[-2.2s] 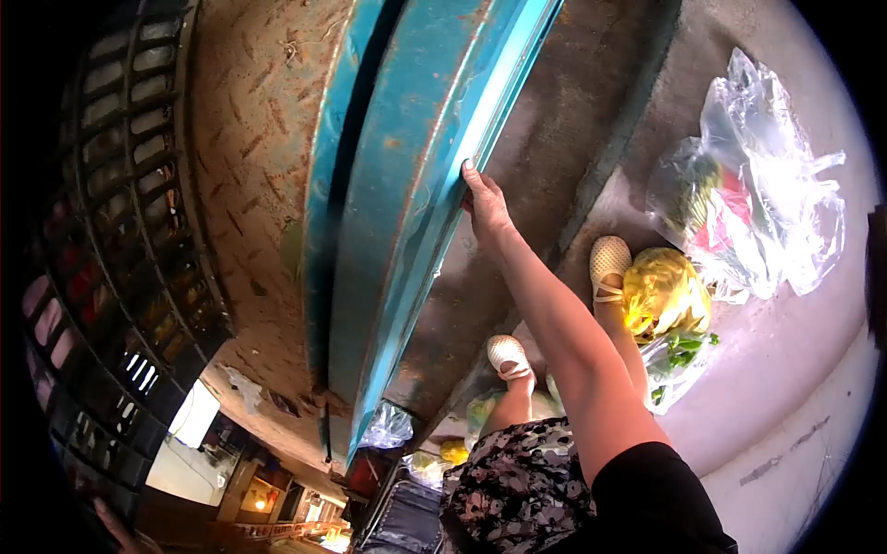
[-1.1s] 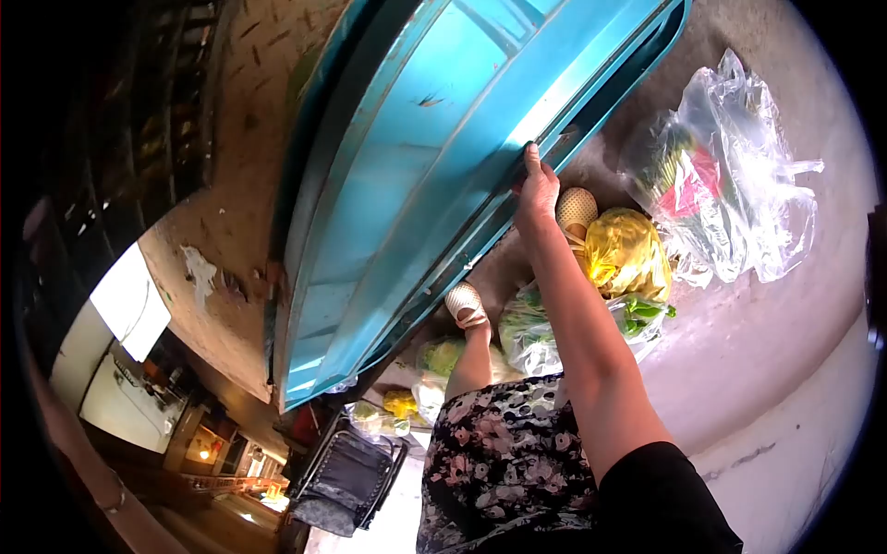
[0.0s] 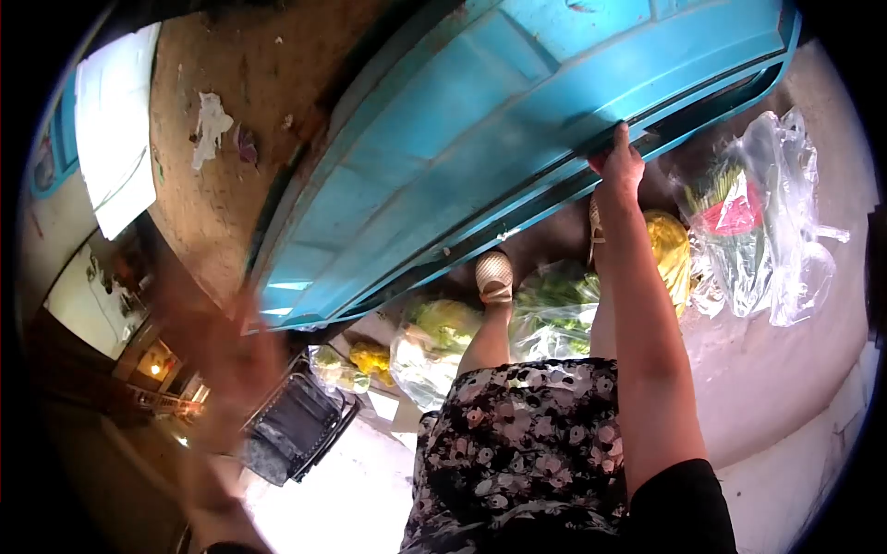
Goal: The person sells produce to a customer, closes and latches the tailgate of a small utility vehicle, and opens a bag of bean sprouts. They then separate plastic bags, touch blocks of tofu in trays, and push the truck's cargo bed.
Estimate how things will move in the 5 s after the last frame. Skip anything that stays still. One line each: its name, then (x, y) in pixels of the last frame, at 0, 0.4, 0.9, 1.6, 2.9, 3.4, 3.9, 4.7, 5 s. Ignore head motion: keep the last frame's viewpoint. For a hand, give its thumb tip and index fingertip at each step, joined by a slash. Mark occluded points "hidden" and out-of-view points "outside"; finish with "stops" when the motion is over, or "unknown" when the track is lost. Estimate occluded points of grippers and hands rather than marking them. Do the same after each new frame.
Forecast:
teal truck bed side gate: (506, 145) (484, 162) (494, 166) (467, 206) outside hidden hidden hidden hidden
left hand: (189, 286)/(164, 253) (435, 312)/(417, 288) (433, 282)/(426, 264) (438, 308)/(433, 292) outside/(250, 534) unknown
right hand: (620, 122)/(606, 137) (626, 128)/(611, 137) (629, 132)/(613, 137) (621, 215)/(610, 200) unknown

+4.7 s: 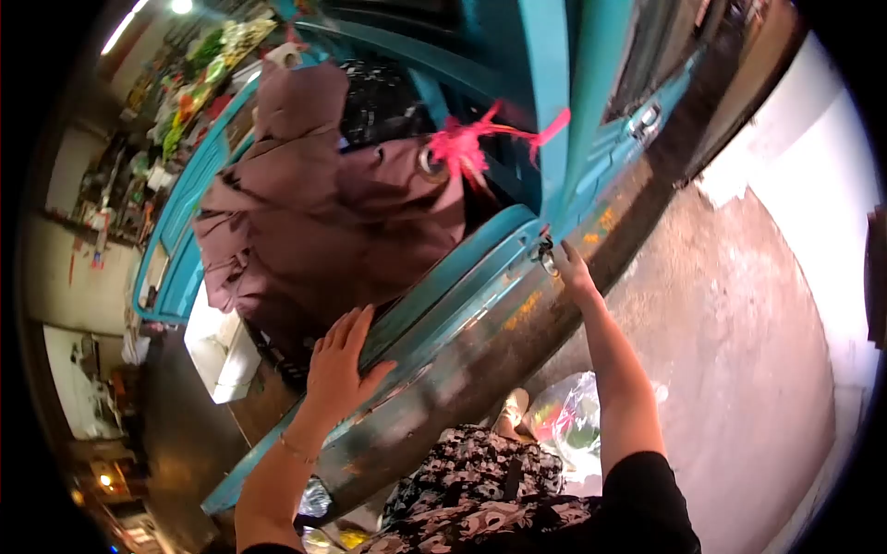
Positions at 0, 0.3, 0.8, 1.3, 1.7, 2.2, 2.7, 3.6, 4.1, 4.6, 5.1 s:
teal truck bed side gate: (409, 339) (428, 320) (447, 300) (454, 294) (443, 297) (386, 333) stops
metal gate latch: (546, 255) (555, 259) (559, 237) (554, 241) (550, 246) hidden hidden hidden hidden hidden hidden
black plastic bag of yellow bean sprouts: (381, 104) (381, 104) (381, 104) (381, 104) (381, 104) (381, 104) (374, 103) (278, 138) (297, 265) (265, 354) (209, 393)
left hand: (392, 364)/(368, 310) (394, 360)/(371, 308) (395, 357)/(371, 309) (395, 355)/(374, 306) (388, 360)/(368, 309) (369, 386)/(357, 319) (365, 370)/(359, 320) (363, 367)/(360, 326) (286, 394)/(278, 367) (241, 432)/(227, 414) (229, 446)/(221, 443)
right hand: (555, 262)/(563, 242) (558, 258)/(550, 256) (556, 251)/(555, 254) (553, 251)/(567, 238) (569, 247)/(567, 233) (571, 227)/(574, 215) (347, 86)/(355, 59) (211, 188)/(202, 164) (257, 335)/(243, 326) (232, 356)/(219, 341) (164, 405)/(160, 395)

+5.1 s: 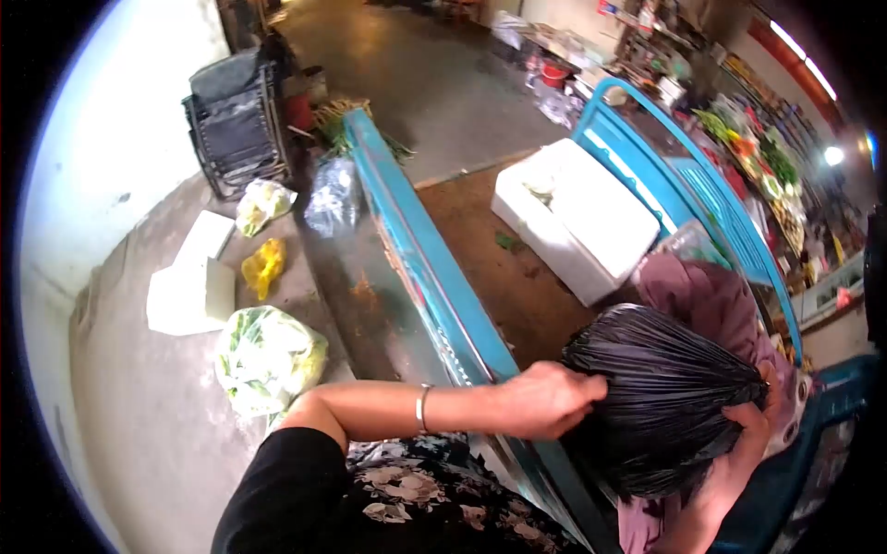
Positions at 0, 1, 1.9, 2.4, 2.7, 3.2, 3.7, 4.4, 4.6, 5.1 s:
black plastic bag of yellow bean sprouts: (658, 402) (476, 209) (402, 154) (417, 156) (439, 131) (482, 111) (541, 92) (595, 79) (606, 65) (607, 67)
left hand: (580, 413)/(589, 398) (358, 124)/(368, 114) (262, 155)/(269, 155) (304, 134)/(309, 134) (341, 115)/(343, 119) (384, 74)/(384, 78) (467, 58)/(468, 61) (525, 63)/(524, 66) (547, 54)/(546, 57) (574, 64)/(572, 67)
right hand: (727, 417)/(734, 403) (486, 176)/(501, 166) (405, 135)/(412, 133) (427, 131)/(431, 133) (448, 111)/(451, 114) (480, 93)/(483, 96) (502, 132)/(504, 138) (603, 68)/(605, 69) (614, 56)/(615, 57) (613, 60)/(614, 61)

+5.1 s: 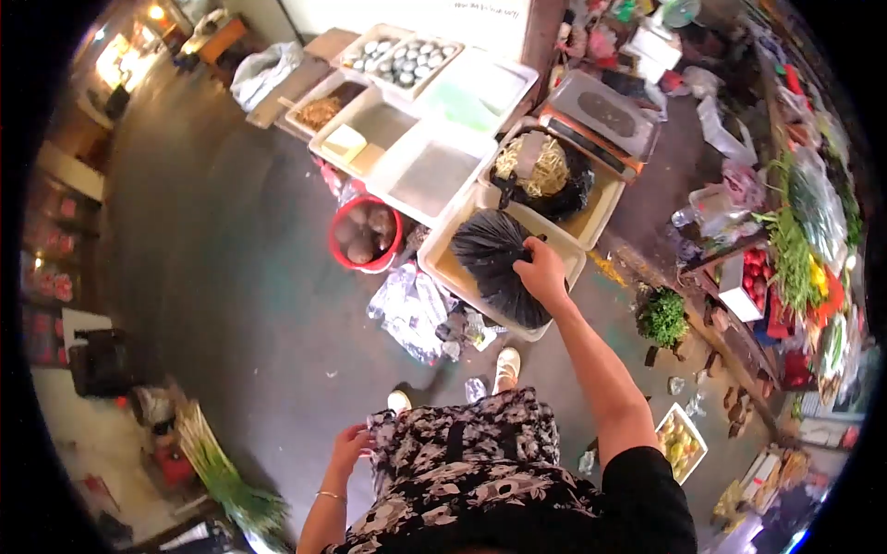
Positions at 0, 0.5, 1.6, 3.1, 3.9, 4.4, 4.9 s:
black plastic bag of yellow bean sprouts: (502, 266) (503, 253) (509, 239) (514, 240) (521, 239) stops
left hand: (366, 433)/(368, 426) (492, 288)/(491, 271) (521, 251)/(520, 245) (522, 254)/(523, 248) (519, 270)/(511, 262) (551, 267)/(545, 265) (463, 231)/(463, 192)
right hand: (518, 265)/(523, 251) (527, 256)/(519, 244) (530, 255)/(530, 250) (536, 254)/(533, 251) (540, 264)/(538, 264) (562, 291)/(560, 279) (588, 300)/(587, 291)

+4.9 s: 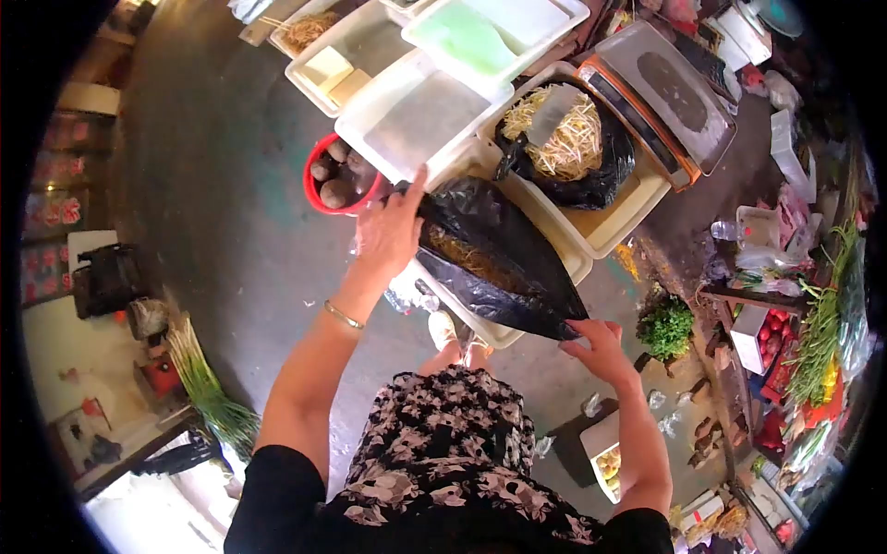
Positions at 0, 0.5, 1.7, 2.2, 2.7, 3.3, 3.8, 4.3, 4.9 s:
black plastic bag of yellow bean sprouts: (492, 256) (464, 244) (471, 216) (459, 203) (461, 206) (462, 225) (461, 218) (473, 209) (469, 215)
left hand: (419, 223)/(423, 171) (407, 249)/(411, 193) (422, 212)/(433, 212) (456, 237)/(430, 205) (439, 210)/(434, 195) (416, 201)/(416, 204) (424, 201)/(409, 180) (465, 203)/(435, 169) (431, 248)/(415, 216)
right hand: (565, 346)/(571, 329) (470, 251)/(462, 231) (468, 156)/(478, 170) (479, 190)/(489, 200) (469, 170)/(469, 162) (435, 161)/(444, 162) (439, 166)/(446, 164) (537, 226)/(535, 226) (531, 253)/(537, 239)

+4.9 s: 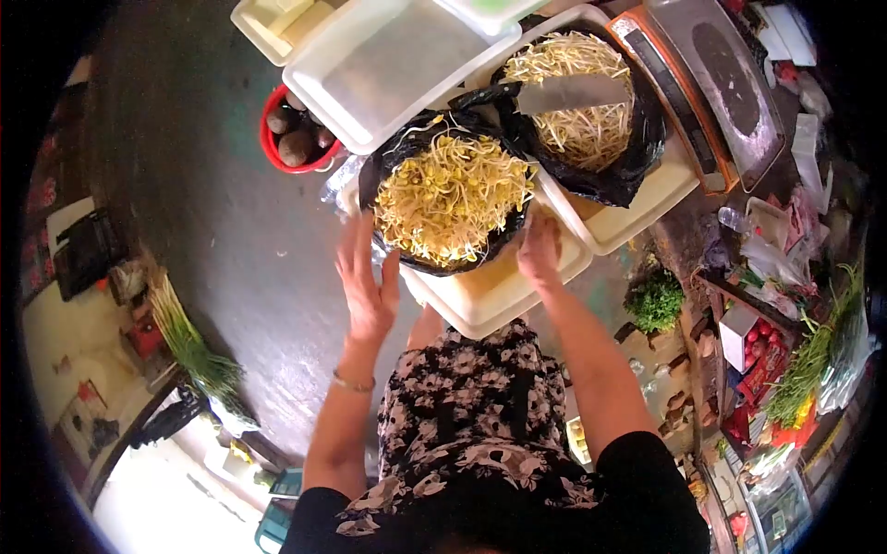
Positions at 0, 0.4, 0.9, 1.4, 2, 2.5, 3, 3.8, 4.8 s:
thin clear plastic bag: hidden (478, 306) (507, 324) (452, 353) (315, 436) (310, 483) (325, 469) (319, 487) outside
small crumpled clear plastic bag: hidden (486, 302) (521, 310) (564, 326) (622, 356) (490, 344) hidden hidden hidden
left hand: (394, 252)/(371, 217) (463, 292)/(474, 289) (490, 307)/(507, 298) (426, 369)/(421, 362) (288, 419)/(291, 416) (312, 488)/(273, 458) (316, 474)/(294, 455) (320, 460)/(312, 441) outside/(260, 546)
right hand: (521, 232)/(531, 214) (485, 301)/(489, 285) (511, 317)/(516, 296) (582, 296)/(589, 286) (658, 314)/(654, 295) (489, 346)/(490, 301) (327, 454)/(323, 444) (266, 531)/(259, 524) outside/(321, 553)

